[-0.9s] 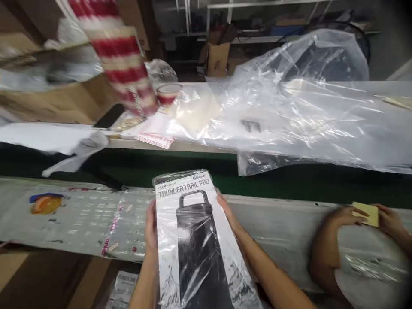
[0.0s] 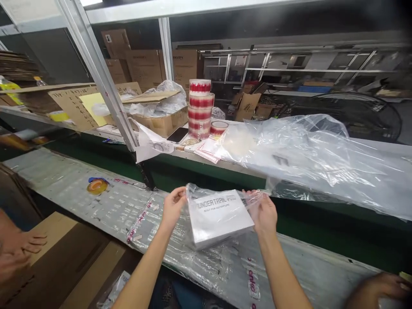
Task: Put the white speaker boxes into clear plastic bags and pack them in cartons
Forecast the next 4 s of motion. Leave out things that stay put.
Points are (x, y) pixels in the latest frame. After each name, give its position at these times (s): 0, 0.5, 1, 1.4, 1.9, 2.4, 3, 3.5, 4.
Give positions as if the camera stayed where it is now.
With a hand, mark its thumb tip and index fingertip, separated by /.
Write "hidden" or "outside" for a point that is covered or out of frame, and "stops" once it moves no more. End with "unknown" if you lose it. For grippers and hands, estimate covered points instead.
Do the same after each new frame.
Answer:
white Thunder Trail Pro speaker box: (219, 219) (214, 225) (213, 228) (194, 231) (185, 228) (208, 219) (212, 218) (210, 216) (218, 217)
clear plastic bag: (220, 216) (210, 226) (211, 228) (194, 230) (190, 227) (207, 220) (212, 220) (209, 219) (222, 221)
left hand: (188, 195)/(187, 190) (183, 188)/(187, 188) (192, 215)/(194, 195) (176, 201)/(186, 204) (171, 198)/(183, 197) (186, 247)/(192, 238) (195, 259)/(202, 248) (180, 247)/(184, 245) (191, 223)/(188, 208)
right hand: (258, 193)/(253, 195) (228, 251)/(229, 193) (228, 204)/(220, 199) (228, 217)/(217, 207) (214, 210)/(222, 208) (219, 208)/(227, 216) (219, 208)/(226, 213) (219, 204)/(226, 212) (254, 222)/(257, 202)

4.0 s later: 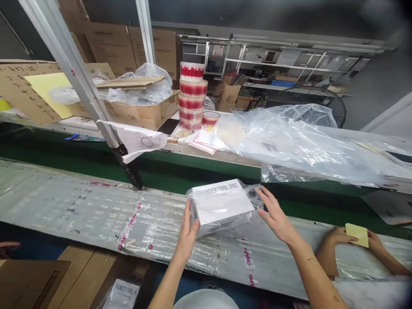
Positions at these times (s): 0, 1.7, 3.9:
white Thunder Trail Pro speaker box: (221, 207) (192, 202) (137, 175)
clear plastic bag: (225, 210) hidden (147, 135)
left hand: (195, 217)/(188, 203) (186, 204)/(181, 175) (151, 149)/(158, 128)

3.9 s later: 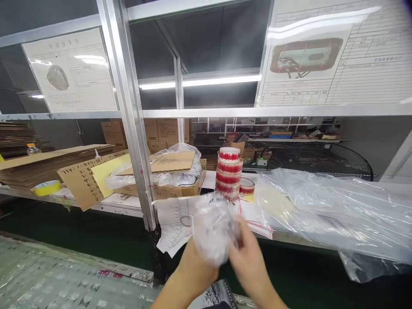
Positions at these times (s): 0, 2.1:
right hand: (218, 234)/(217, 215) (343, 235)/(332, 226)

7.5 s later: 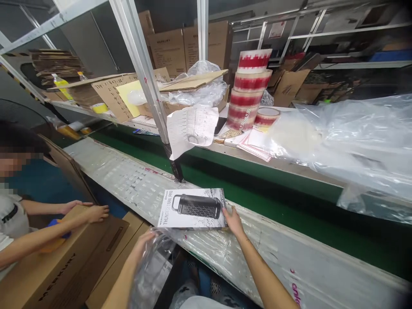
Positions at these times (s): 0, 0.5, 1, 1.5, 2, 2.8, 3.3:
white Thunder Trail Pro speaker box: (193, 209) (203, 198) (227, 210) (230, 215) stops
clear plastic bag: (153, 266) (168, 236) (181, 209) (170, 226) (184, 266) (132, 281) outside
right hand: (222, 207)/(228, 208) (223, 208)/(230, 201) (199, 209)/(198, 196) (202, 216)/(203, 201) (199, 235)/(200, 214) (182, 282)/(169, 266) outside/(208, 301)

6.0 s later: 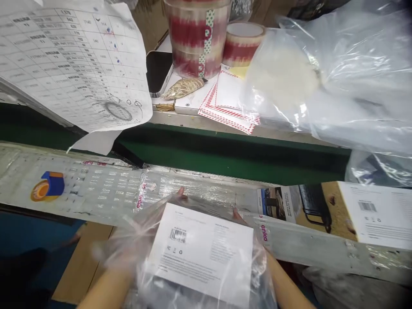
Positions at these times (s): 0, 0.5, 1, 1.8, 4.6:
white Thunder Trail Pro speaker box: hidden (189, 268) (185, 296) (165, 254) outside
clear plastic bag: hidden (169, 297) hidden outside outside

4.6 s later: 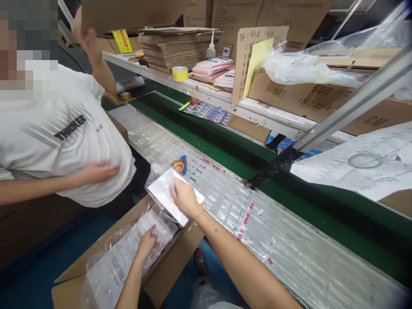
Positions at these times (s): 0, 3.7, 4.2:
left hand: (156, 232)/(153, 226) outside unknown

